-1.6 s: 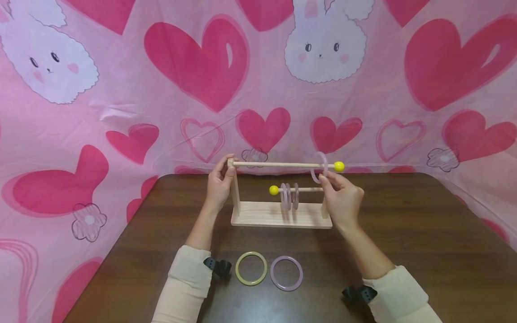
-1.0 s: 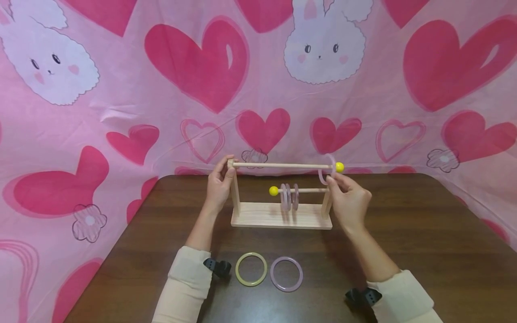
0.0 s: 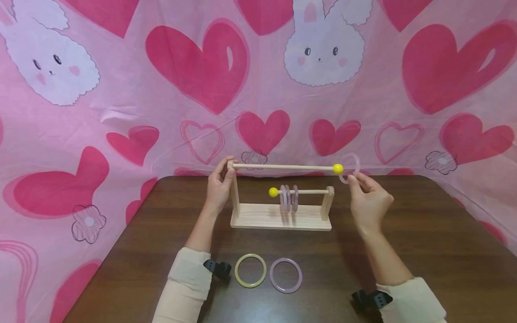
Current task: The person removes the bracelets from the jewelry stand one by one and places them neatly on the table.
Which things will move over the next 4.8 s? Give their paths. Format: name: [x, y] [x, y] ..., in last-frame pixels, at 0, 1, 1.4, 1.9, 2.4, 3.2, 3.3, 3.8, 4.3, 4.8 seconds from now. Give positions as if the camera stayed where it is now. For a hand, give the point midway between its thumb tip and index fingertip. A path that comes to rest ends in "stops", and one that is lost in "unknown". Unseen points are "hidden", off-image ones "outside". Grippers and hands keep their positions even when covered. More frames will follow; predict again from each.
pink translucent bangle: [349, 169] [360, 167] [345, 180] [334, 195] [329, 208] [325, 235] [325, 242] [324, 264] [324, 270] [324, 268]
right hand: [356, 173] [371, 173] [357, 184] [344, 197] [341, 209] [334, 233] [333, 237] [332, 256] [334, 261] [333, 262]

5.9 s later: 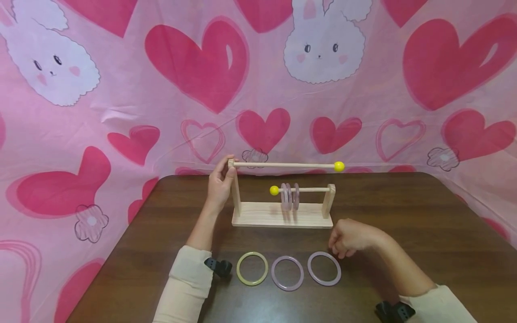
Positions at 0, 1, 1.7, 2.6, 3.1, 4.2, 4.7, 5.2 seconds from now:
right hand: [336, 253] [308, 193] [290, 200] [285, 204] [282, 201] [283, 202] [285, 202] [292, 202]

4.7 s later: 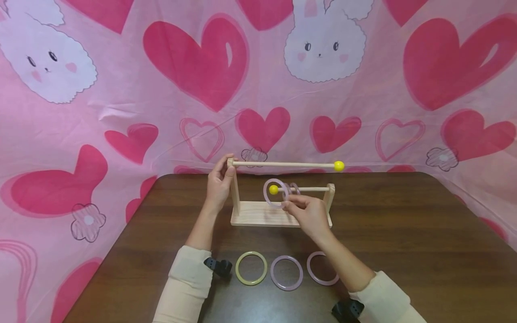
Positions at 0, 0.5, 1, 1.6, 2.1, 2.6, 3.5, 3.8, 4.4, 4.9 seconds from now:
pale lilac bangle: [275, 193] [281, 194] [291, 194] [310, 195] [319, 199] [326, 209] [342, 234] [349, 242] [359, 263] [360, 261]
right hand: [284, 202] [291, 202] [303, 201] [320, 201] [331, 206] [340, 215] [357, 235] [365, 244] [375, 261] [376, 260]

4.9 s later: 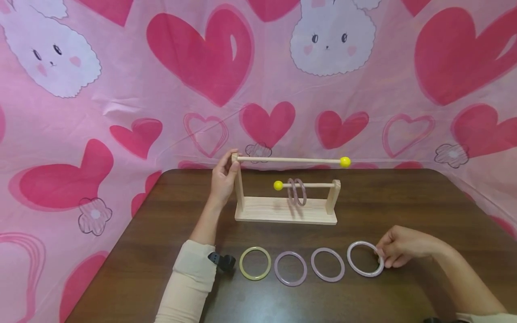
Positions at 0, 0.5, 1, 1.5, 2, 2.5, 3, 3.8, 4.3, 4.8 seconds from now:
right hand: [382, 258] [385, 259] [386, 260] [377, 247] [362, 228] [345, 209] [332, 197] [308, 192] [296, 194] [282, 202]

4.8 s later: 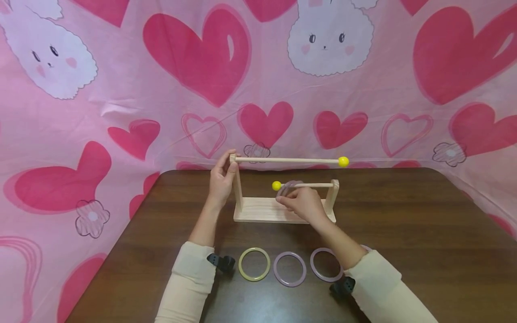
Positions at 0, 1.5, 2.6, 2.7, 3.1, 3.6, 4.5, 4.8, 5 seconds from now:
mauve marbled bangle: [287, 192] [286, 194] [283, 190] [282, 190] [279, 191] [278, 193] [290, 194] [304, 191] [313, 190]
right hand: [281, 203] [291, 198] [288, 193] [288, 193] [285, 194] [288, 195] [304, 194] [315, 193] [324, 191]

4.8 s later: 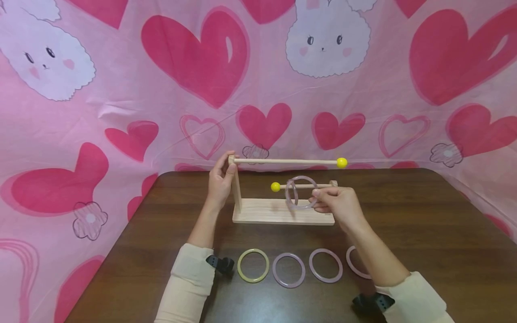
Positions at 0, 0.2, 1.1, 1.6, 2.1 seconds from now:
mauve marbled bangle: [303, 192] [312, 191] [348, 198] [361, 205] [372, 212]
right hand: [314, 193] [322, 192] [361, 201] [375, 208] [387, 216]

